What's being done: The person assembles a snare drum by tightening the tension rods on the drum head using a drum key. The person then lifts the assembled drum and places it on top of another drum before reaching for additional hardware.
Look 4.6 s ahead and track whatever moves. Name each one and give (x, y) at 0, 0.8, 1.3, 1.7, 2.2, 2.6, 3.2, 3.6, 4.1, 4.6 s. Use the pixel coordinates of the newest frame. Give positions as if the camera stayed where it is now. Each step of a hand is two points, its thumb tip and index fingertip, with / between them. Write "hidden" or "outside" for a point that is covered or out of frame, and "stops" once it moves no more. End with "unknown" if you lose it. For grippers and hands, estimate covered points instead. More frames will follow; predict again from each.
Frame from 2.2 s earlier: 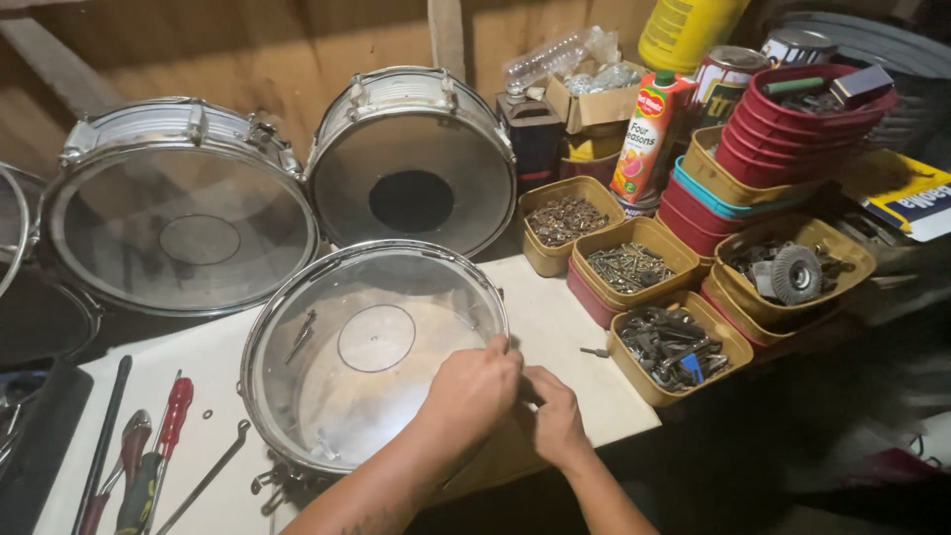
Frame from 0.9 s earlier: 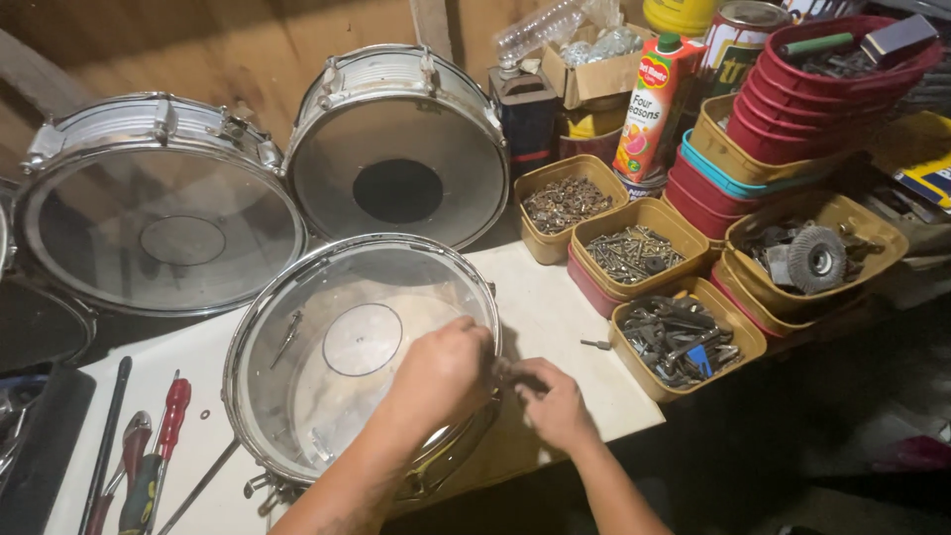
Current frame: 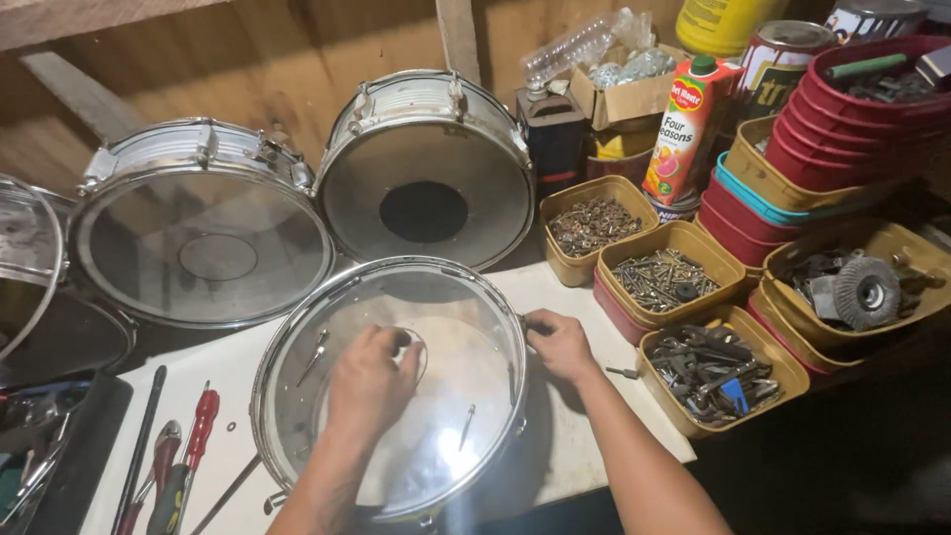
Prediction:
clear drum head with chrome hoop: (389, 380) (392, 373) (387, 376) (392, 376) (391, 374) (379, 370) (445, 359) (573, 344) (627, 345) (506, 228)
chrome T-shaped drum key: (403, 342) (464, 338) hidden hidden hidden hidden hidden hidden hidden hidden
steel tension rod: (314, 357) (314, 357) (314, 357) (314, 357) (288, 345) (263, 339) (342, 313) (493, 278) (528, 267) (357, 162)
steel tension rod: (467, 427) (467, 427) (467, 427) (467, 427) (434, 432) (426, 426) (445, 410) (596, 411) (638, 403) hidden
steel tension rod: (526, 325) (535, 353) (542, 355) (468, 371) (480, 360) (507, 348) (564, 353) hidden hidden hidden
left hand: (418, 350)/(408, 344) (469, 345)/(468, 335) (536, 328)/(518, 327) (448, 352)/(430, 351) (279, 397)/(283, 423) (264, 389)/(270, 411) (326, 359)/(325, 376) (452, 324)/(442, 339) (490, 314)/(485, 329) (344, 216)/(349, 243)
right hand: (526, 334)/(520, 319) (540, 362)/(534, 355) (539, 355)/(531, 345) (520, 317)/(526, 322) (513, 317)/(513, 322) (516, 311)/(517, 310) (592, 311)/(589, 317) (729, 320)/(730, 326) (786, 318)/(788, 322) (678, 177)/(685, 192)

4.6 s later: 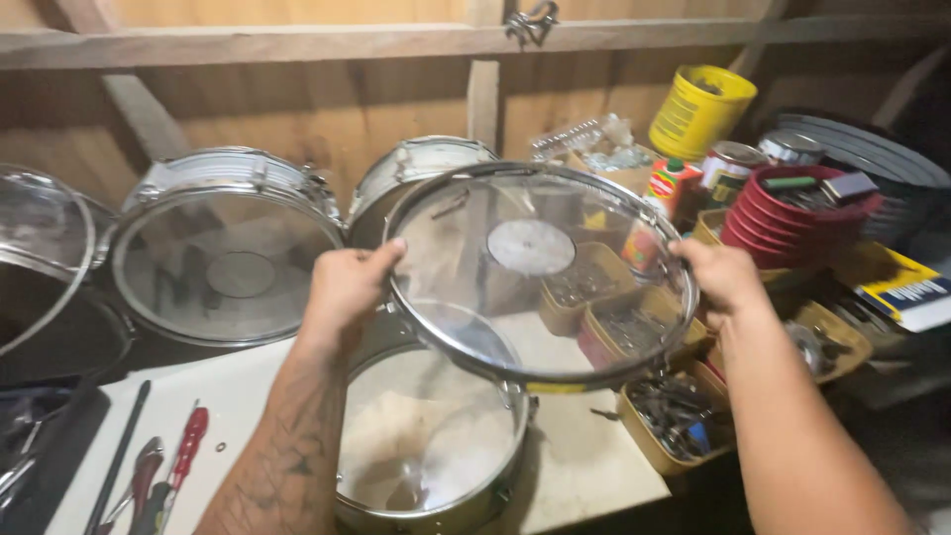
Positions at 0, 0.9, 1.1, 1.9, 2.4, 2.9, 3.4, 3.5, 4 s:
clear drum head with chrome hoop: (538, 270) (363, 161) stops
steel tension rod: (450, 204) (310, 135) (309, 134) hidden hidden hidden hidden hidden hidden
steel tension rod: hidden hidden hidden (349, 195) (310, 199) hidden hidden hidden hidden
left hand: (399, 247)/(393, 272) (247, 157)/(231, 172) (244, 159)/(236, 172) (235, 159)/(238, 165) (191, 141)/(191, 152) (223, 443)/(224, 446) outside outside outside
right hand: (664, 247)/(668, 260) (469, 144)/(483, 147) (462, 147)/(475, 148) (464, 146)/(482, 143) (464, 120)/(489, 131) (563, 259)/(577, 255) (536, 523)/(535, 517) outside outside

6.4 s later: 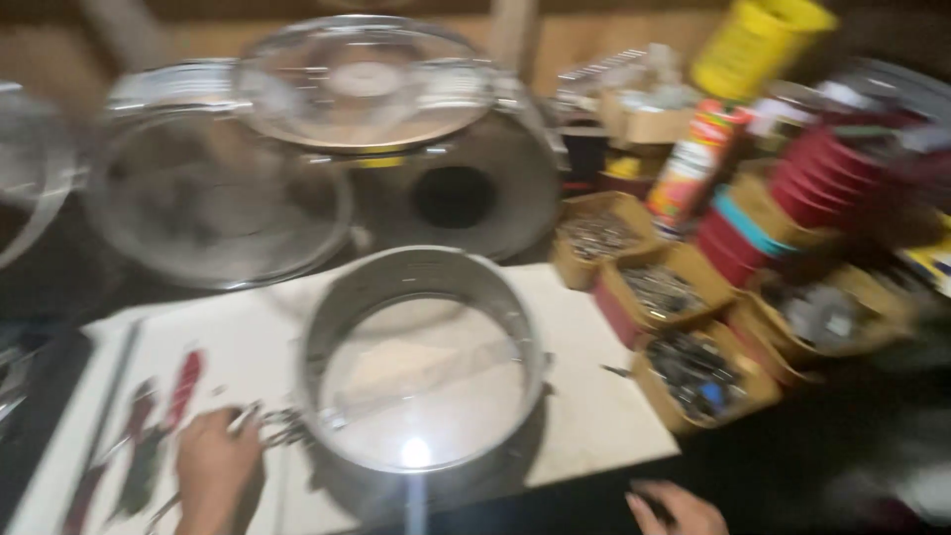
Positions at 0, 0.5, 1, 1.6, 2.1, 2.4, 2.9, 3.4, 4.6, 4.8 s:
chrome T-shaped drum key: (245, 415) (216, 422) stops
small metal socket wrench: hidden (726, 379) (641, 354) (513, 317) (327, 364) (328, 377) (322, 383) stops
right hand: (632, 499)/(634, 481) (725, 385)/(723, 376) (717, 391)/(708, 375) (526, 332)/(509, 313) (324, 363)/(332, 376) (322, 371)/(335, 385) (316, 375)/(318, 393) (313, 377)/(317, 394) (320, 374)/(310, 388) (321, 373)/(310, 386)

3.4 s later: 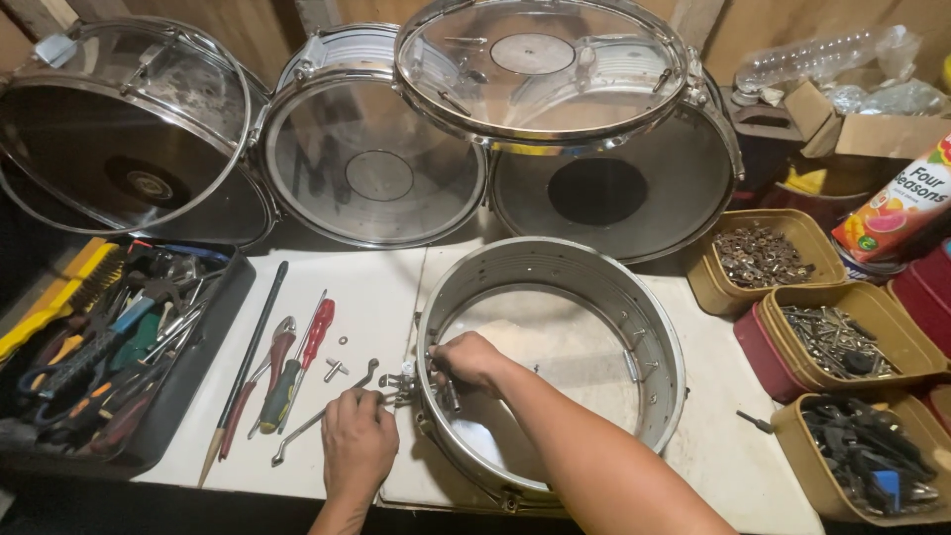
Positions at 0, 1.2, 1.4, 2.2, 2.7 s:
small metal socket wrench: (438, 358) (437, 359) (436, 357) (444, 351) (467, 324)
right hand: (430, 350)/(431, 367) (435, 348)/(425, 360) (436, 348)/(426, 358) (439, 346)/(430, 351) (464, 336)/(467, 329)

